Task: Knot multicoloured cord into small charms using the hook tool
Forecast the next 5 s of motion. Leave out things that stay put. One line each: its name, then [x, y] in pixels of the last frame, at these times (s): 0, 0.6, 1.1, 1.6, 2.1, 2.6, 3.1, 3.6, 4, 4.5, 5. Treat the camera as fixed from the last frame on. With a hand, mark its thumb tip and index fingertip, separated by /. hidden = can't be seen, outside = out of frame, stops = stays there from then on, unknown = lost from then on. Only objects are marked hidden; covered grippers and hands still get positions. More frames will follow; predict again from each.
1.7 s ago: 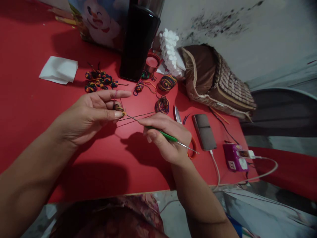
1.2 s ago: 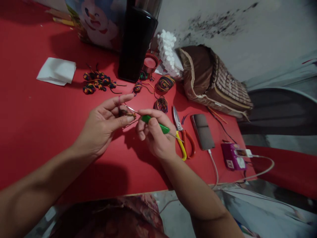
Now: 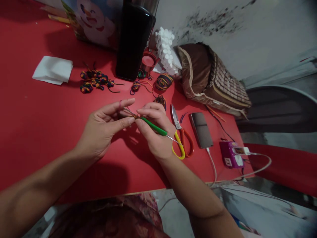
green-handled crochet hook: [154, 127] [154, 128] [152, 124] [149, 123] [152, 130] [154, 133] [156, 131] [152, 135] [148, 136] [163, 126] [166, 132]
multicoloured cord charm with trailing strand: [135, 117] [132, 118] [130, 116] [128, 114] [133, 119] [132, 118] [135, 118] [135, 117] [134, 115] [134, 122] [133, 121]
left hand: [137, 118]/[134, 100] [138, 117]/[134, 114] [134, 113]/[129, 114] [129, 110]/[125, 110] [138, 116]/[131, 114] [136, 109]/[131, 114] [138, 116]/[130, 107] [136, 116]/[130, 101] [135, 113]/[128, 98] [140, 119]/[137, 102] [138, 119]/[136, 103]
right hand: [136, 119]/[136, 114] [135, 120]/[131, 117] [119, 128]/[125, 120] [147, 112]/[145, 115] [137, 131]/[140, 108] [140, 127]/[135, 121] [143, 126]/[138, 116] [139, 124]/[134, 118] [134, 128]/[131, 115] [153, 118]/[146, 119] [151, 124]/[144, 125]

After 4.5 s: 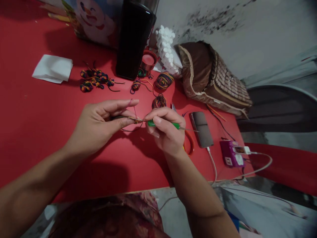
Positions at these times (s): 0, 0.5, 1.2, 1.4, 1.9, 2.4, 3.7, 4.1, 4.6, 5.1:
green-handled crochet hook: [163, 125] [166, 131] [153, 135] [145, 135] [142, 133] [157, 131] [156, 119] [157, 122] [164, 123] [158, 129]
multicoloured cord charm with trailing strand: [135, 120] [134, 119] [130, 111] [128, 110] [130, 111] [129, 113] hidden [128, 111] [131, 111] [128, 114]
left hand: [140, 118]/[138, 101] [139, 118]/[137, 101] [133, 112]/[129, 97] [133, 110]/[127, 96] [133, 112]/[130, 96] [133, 110]/[130, 97] unknown
right hand: [153, 116]/[147, 118] [151, 122]/[144, 124] [139, 125]/[132, 120] [133, 124]/[127, 117] [133, 122]/[128, 115] [143, 119]/[136, 118] [146, 109]/[141, 111] [145, 114]/[140, 112] [148, 115]/[143, 114] [141, 121]/[138, 122]

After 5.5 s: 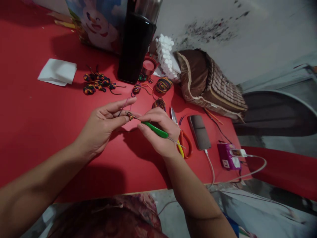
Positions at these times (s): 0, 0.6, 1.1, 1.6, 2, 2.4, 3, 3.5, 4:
green-handled crochet hook: [155, 129] [159, 131] [169, 127] [159, 125] [159, 129] [157, 129] [156, 127] [156, 133] [155, 124]
multicoloured cord charm with trailing strand: [130, 117] [135, 123] [144, 126] [139, 121] [137, 124] [135, 122] [136, 121] [136, 124] [136, 117]
left hand: [135, 117]/[135, 99] [138, 126]/[139, 98] [133, 112]/[121, 128] [138, 125]/[141, 106] [143, 123]/[139, 108] [142, 123]/[137, 104] [144, 123]/[136, 98] [144, 121]/[137, 100] [137, 115]/[129, 86]
right hand: [138, 124]/[137, 121] [140, 125]/[134, 125] [151, 125]/[146, 122] [143, 120]/[138, 118] [139, 124]/[134, 124] [138, 122]/[133, 121] [139, 120]/[134, 118] [139, 127]/[131, 123] [145, 121]/[139, 112]

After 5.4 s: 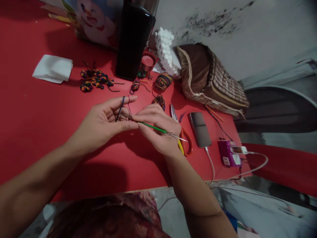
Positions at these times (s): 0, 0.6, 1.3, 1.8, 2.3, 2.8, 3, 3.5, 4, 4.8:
green-handled crochet hook: [155, 128] [153, 123] [153, 119] [155, 120] [154, 120] [154, 125] [154, 129] [152, 127] [147, 137] [151, 128]
multicoloured cord charm with trailing strand: [134, 120] [135, 120] [134, 115] [135, 114] [135, 112] [131, 115] [129, 114] [129, 116] [131, 119] [123, 113]
left hand: [141, 124]/[137, 98] [139, 118]/[134, 92] [136, 115]/[128, 88] [136, 114]/[130, 92] [134, 120]/[134, 98] [133, 117]/[134, 86] [131, 116]/[133, 86] [131, 115]/[136, 93] [133, 117]/[134, 91] [122, 112]/[130, 94]
right hand: [135, 125]/[130, 121] [142, 121]/[134, 114] [148, 115]/[136, 107] [148, 115]/[139, 110] [148, 115]/[138, 110] [144, 121]/[137, 112] [145, 125]/[135, 114] [146, 121]/[135, 114] [134, 126]/[126, 118] [144, 124]/[133, 115]

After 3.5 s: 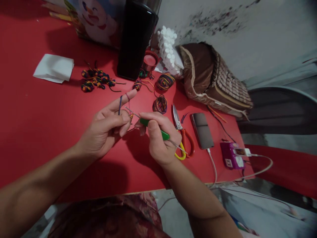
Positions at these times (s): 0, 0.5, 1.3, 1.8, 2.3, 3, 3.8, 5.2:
green-handled crochet hook: [155, 129] [149, 138] [154, 130] [155, 133] [161, 132] [154, 130] [159, 128] [163, 124]
multicoloured cord charm with trailing strand: [130, 117] [133, 121] [124, 114] [119, 115] [119, 117] [136, 124] [132, 120] [131, 119]
left hand: [133, 116]/[138, 93] [134, 118]/[136, 92] [124, 113]/[132, 95] [115, 113]/[130, 93] [112, 114]/[133, 98] [138, 125]/[147, 102] [129, 121]/[143, 102] [130, 120]/[142, 105]
right hand: [149, 123]/[137, 116] [136, 127]/[128, 119] [146, 125]/[135, 116] [146, 129]/[135, 119] [151, 129]/[139, 122] [136, 128]/[138, 122] [149, 121]/[141, 119] [156, 114]/[150, 119]

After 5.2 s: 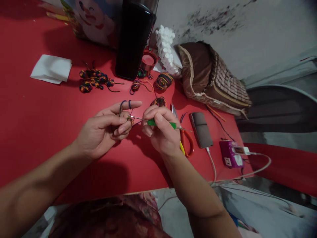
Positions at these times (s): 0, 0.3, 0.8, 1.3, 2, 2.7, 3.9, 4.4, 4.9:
green-handled crochet hook: [161, 124] [164, 126] [163, 138] [145, 139] [160, 133] [155, 120] [152, 130] [153, 130] [149, 136]
multicoloured cord charm with trailing strand: [129, 119] [129, 121] [129, 118] [133, 116] [129, 117] [129, 115] [128, 124] [133, 127] [132, 123]
left hand: [128, 121]/[140, 105] [128, 120]/[139, 105] [131, 117]/[134, 100] [130, 117]/[132, 98] [128, 116]/[134, 101] [127, 117]/[135, 98] [127, 126]/[141, 105] [136, 126]/[143, 102] [133, 119]/[135, 90]
right hand: [154, 115]/[148, 119] [156, 117]/[148, 124] [146, 128]/[136, 128] [134, 125]/[130, 121] [148, 121]/[139, 125] [149, 109]/[143, 113] [131, 126]/[131, 125] [135, 127]/[135, 126] [138, 127]/[134, 123]

